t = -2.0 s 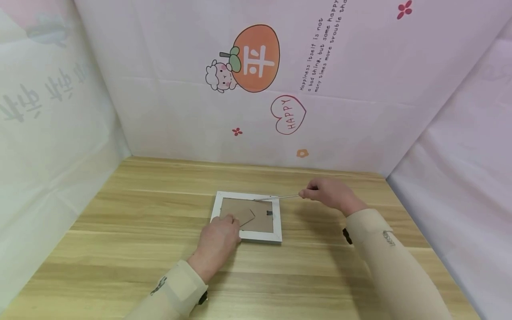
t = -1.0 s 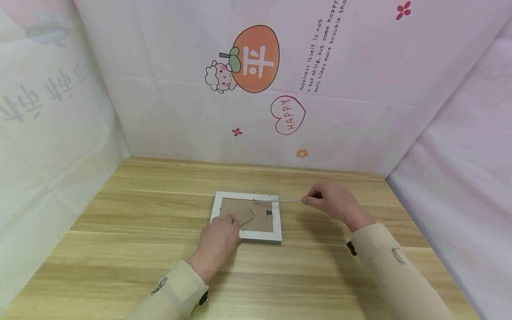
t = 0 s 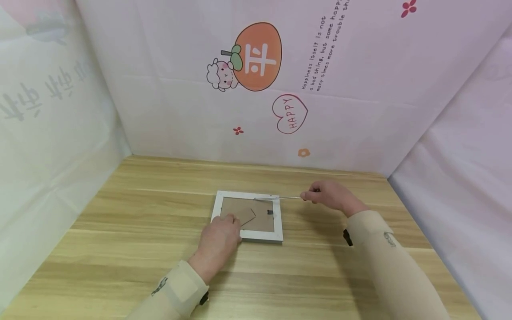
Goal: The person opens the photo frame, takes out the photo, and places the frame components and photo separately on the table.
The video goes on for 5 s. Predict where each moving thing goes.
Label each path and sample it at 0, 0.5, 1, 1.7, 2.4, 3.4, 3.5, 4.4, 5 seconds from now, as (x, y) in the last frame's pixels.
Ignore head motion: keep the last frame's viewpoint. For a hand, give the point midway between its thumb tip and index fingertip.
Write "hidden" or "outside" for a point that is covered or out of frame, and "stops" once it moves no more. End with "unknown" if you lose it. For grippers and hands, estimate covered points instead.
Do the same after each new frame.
screwdriver with black and yellow handle: (302, 196) (304, 203) (311, 209) (333, 205) (335, 208) (332, 208) (331, 208) (334, 211) (334, 211)
right hand: (312, 198) (313, 207) (322, 214) (344, 214) (346, 216) (341, 215) (338, 214) (293, 238) (295, 232)

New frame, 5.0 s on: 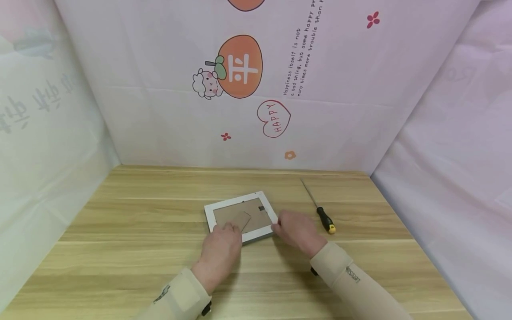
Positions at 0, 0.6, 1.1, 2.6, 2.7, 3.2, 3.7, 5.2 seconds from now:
white picture frame: (242, 219) (242, 219) (244, 219) (248, 222) (248, 222) (252, 223) (253, 223) (257, 220)
photo with brown backing board: (242, 217) (243, 217) (245, 217) (249, 220) (249, 220) (252, 222) (253, 222) (257, 219)
left hand: (237, 236) (244, 242) (251, 248) (231, 227) (230, 228) (233, 234) (235, 237) (248, 244)
right hand: (283, 229) (284, 222) (285, 218) (279, 231) (280, 229) (284, 225) stops

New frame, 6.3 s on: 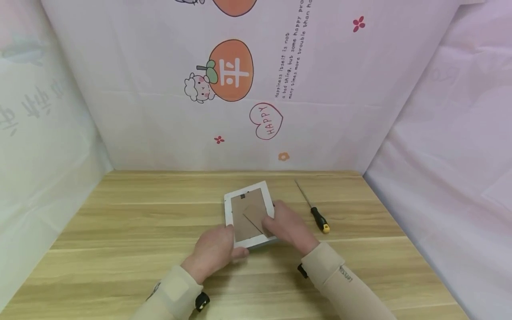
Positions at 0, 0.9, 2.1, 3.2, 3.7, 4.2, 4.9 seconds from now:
white picture frame: (250, 215) (240, 213) (231, 208) (240, 221) (243, 224) (246, 223) (249, 221)
photo with brown backing board: (250, 215) (239, 209) (232, 205) (239, 217) (243, 223) (246, 222) (248, 221)
left hand: (245, 246) (252, 213) (235, 209) (234, 221) stops
right hand: (274, 215) (257, 210) (234, 222) (229, 244) (269, 212) (268, 223) (272, 221)

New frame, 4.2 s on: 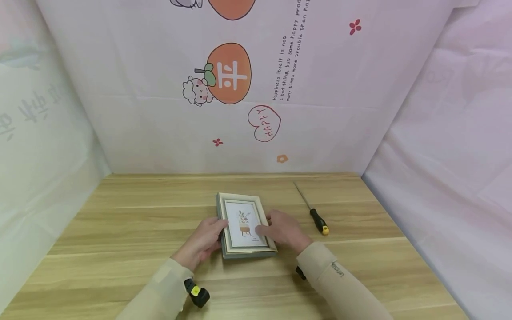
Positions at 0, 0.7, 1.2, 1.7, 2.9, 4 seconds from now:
white picture frame: (245, 225) (248, 223) (248, 224) (248, 223) (245, 217) (210, 214)
left hand: (234, 221) (235, 220) (234, 223) (239, 229) (231, 216) (194, 212)
right hand: (267, 225) (271, 222) (271, 223) (271, 224) (271, 216) (253, 211)

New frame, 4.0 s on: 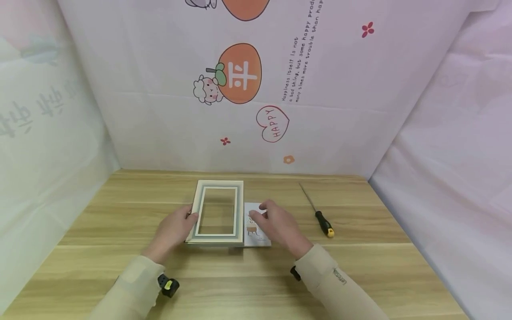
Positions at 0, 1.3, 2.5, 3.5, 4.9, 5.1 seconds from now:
white picture frame: (218, 212) (166, 216) stops
left hand: (201, 210) (148, 211) (146, 219) (208, 211) (242, 222) (243, 222)
right hand: (260, 210) (273, 221) (276, 224) (274, 223) (271, 228) (271, 227)

